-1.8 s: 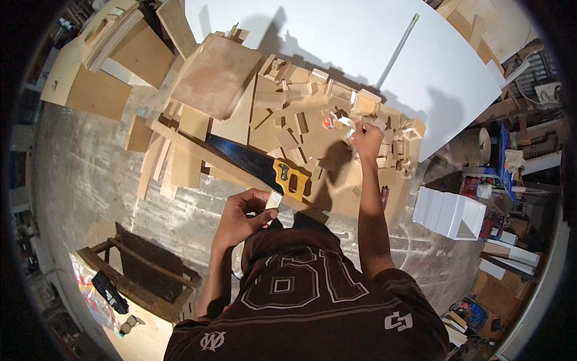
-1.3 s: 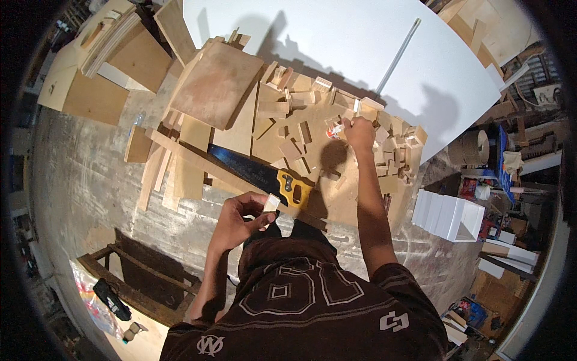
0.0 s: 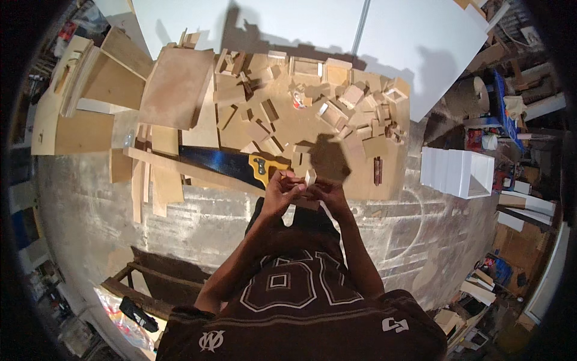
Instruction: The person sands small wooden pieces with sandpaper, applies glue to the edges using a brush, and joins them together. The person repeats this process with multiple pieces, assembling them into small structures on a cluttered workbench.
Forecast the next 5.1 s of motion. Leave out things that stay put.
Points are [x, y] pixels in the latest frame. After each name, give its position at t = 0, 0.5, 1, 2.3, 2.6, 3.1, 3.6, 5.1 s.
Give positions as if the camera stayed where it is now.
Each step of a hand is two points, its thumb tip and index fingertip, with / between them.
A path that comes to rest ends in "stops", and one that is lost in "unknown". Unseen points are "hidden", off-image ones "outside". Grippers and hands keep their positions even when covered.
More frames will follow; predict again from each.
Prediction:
flat wooden glue spreader stick: [298, 91] [298, 91] [298, 91] [307, 94] [310, 97] [304, 96] [313, 107] [318, 234]
small pale wooden block with glued edge: [309, 179] [287, 167] [289, 165] [255, 183] [250, 179] [240, 186] [242, 181] [261, 220]
left hand: [299, 186]/[292, 177] [283, 168]/[281, 165] [290, 169]/[286, 161] [250, 184]/[262, 185] [241, 178]/[259, 181] [228, 184]/[249, 185] [228, 180]/[249, 174] [242, 209]/[273, 213]
right hand: [310, 187]/[307, 179] [306, 171]/[306, 161] [304, 169]/[305, 160] [307, 93]/[314, 95] [311, 94]/[318, 98] [305, 91]/[310, 89] [339, 105]/[339, 104] [350, 244]/[354, 240]

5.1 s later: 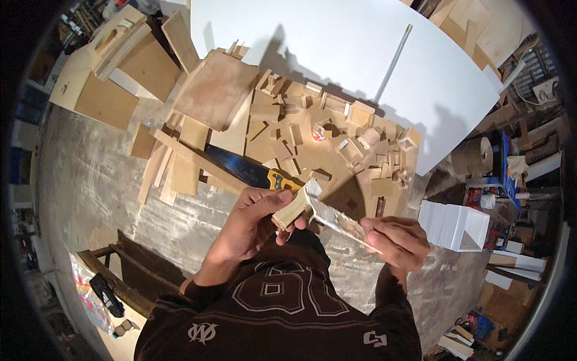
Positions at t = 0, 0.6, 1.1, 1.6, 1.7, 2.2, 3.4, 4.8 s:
flat wooden glue spreader stick: [343, 224] [348, 220] [358, 219] [357, 149] [345, 146] [326, 134] [325, 123] [325, 123]
small pale wooden block with glued edge: [296, 206] [302, 210] [302, 207] [292, 188] [287, 192] [279, 189] [301, 196] [300, 189]
thin wooden strip: hidden hidden hidden [315, 182] [315, 182] [315, 182] [315, 200] [311, 191]
left hand: [285, 192]/[306, 203] [291, 194]/[307, 211] [291, 193]/[308, 211] [291, 189]/[295, 181] [289, 195]/[289, 183] [282, 198]/[279, 177] [296, 197]/[293, 191] [307, 191]/[301, 186]
right hand: [364, 240]/[371, 232] [371, 234]/[378, 228] [373, 226]/[382, 218] [368, 161]/[368, 154] [355, 153]/[356, 147] [329, 136]/[331, 138] [325, 198]/[320, 205] [321, 190]/[318, 192]

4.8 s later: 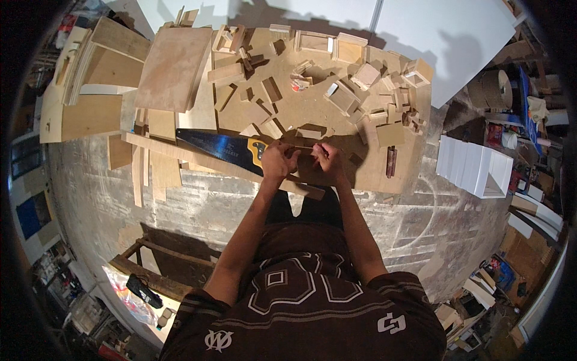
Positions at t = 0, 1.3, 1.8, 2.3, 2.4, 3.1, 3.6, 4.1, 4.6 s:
small pale wooden block with glued edge: [290, 152] [293, 148] [291, 148] [290, 149] [290, 149] [290, 146] [292, 145] [292, 140] [294, 139]
left hand: [298, 153]/[291, 148] [297, 150]/[291, 147] [296, 150]/[290, 147] [295, 150]/[289, 148] [296, 150]/[290, 148] [295, 148]/[290, 145] [295, 145]/[290, 143] [295, 141]/[294, 137] [296, 138]/[296, 134]
right hand: [315, 147]/[314, 150] [314, 152]/[318, 143] [312, 152]/[317, 145] [312, 153]/[316, 147] [312, 153]/[315, 147] [315, 151]/[316, 145] [325, 146]/[321, 149] stops

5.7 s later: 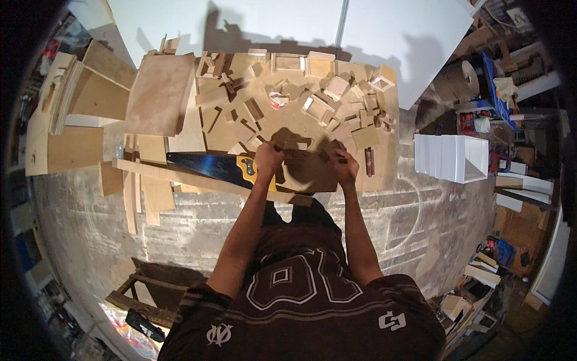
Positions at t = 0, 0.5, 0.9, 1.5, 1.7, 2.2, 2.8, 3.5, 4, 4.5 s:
rectangular wooden block: [253, 109] [253, 109] [252, 108] [335, 158] [323, 168] [310, 158] [308, 155] stops
right hand: [333, 156]/[336, 150] [264, 126]/[268, 121] [255, 118]/[261, 109] [341, 166]/[329, 163] [326, 174]/[320, 170] [310, 162]/[309, 159] [308, 162]/[314, 154] [309, 161]/[312, 153] [308, 159]/[312, 145] [306, 154]/[308, 138]

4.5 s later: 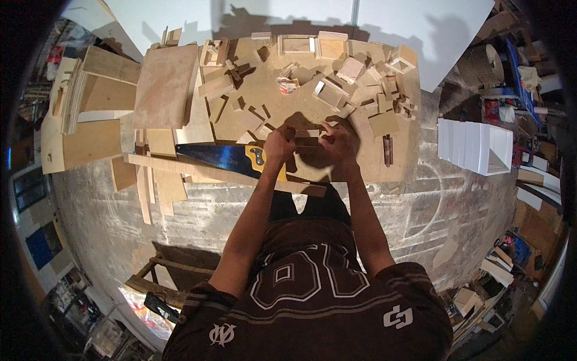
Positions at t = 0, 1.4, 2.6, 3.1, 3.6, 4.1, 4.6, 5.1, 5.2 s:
rectangular wooden block: [324, 140] [324, 139] hidden hidden [347, 139] stops
narrow rectangular wooden block: [217, 108] [217, 108] [217, 108] [217, 108] [218, 112] [298, 126] [335, 145] stops
right hand: [321, 141]/[322, 124] [316, 143]/[322, 124] [305, 133]/[302, 127] [304, 132]/[301, 124] [223, 116]/[216, 113] [298, 120]/[297, 113] [331, 147]/[335, 149] [325, 161]/[334, 153] [323, 163]/[332, 151]

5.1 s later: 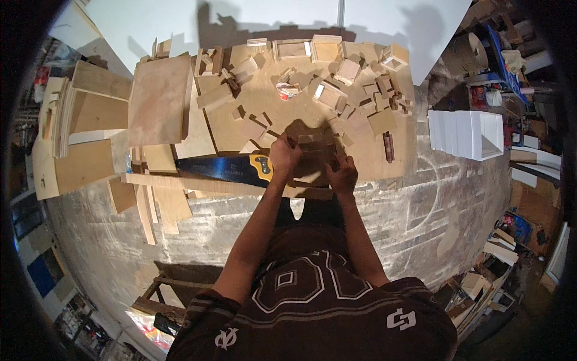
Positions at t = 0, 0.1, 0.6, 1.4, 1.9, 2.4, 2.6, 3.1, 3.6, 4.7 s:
narrow rectangular wooden block: [338, 149] [337, 150] [326, 147] stops
left hand: [295, 144]/[292, 142] [295, 144]/[292, 142] [295, 143]/[292, 141] [296, 143]/[298, 127] [295, 146]/[307, 133] stops
right hand: [328, 163]/[336, 154] [327, 165]/[334, 153] [324, 162]/[328, 147] [324, 159]/[328, 139] [323, 159]/[326, 140] [324, 160]/[326, 141] [323, 160]/[326, 141] [323, 160]/[327, 140] [323, 160]/[327, 142] [328, 155]/[330, 144]

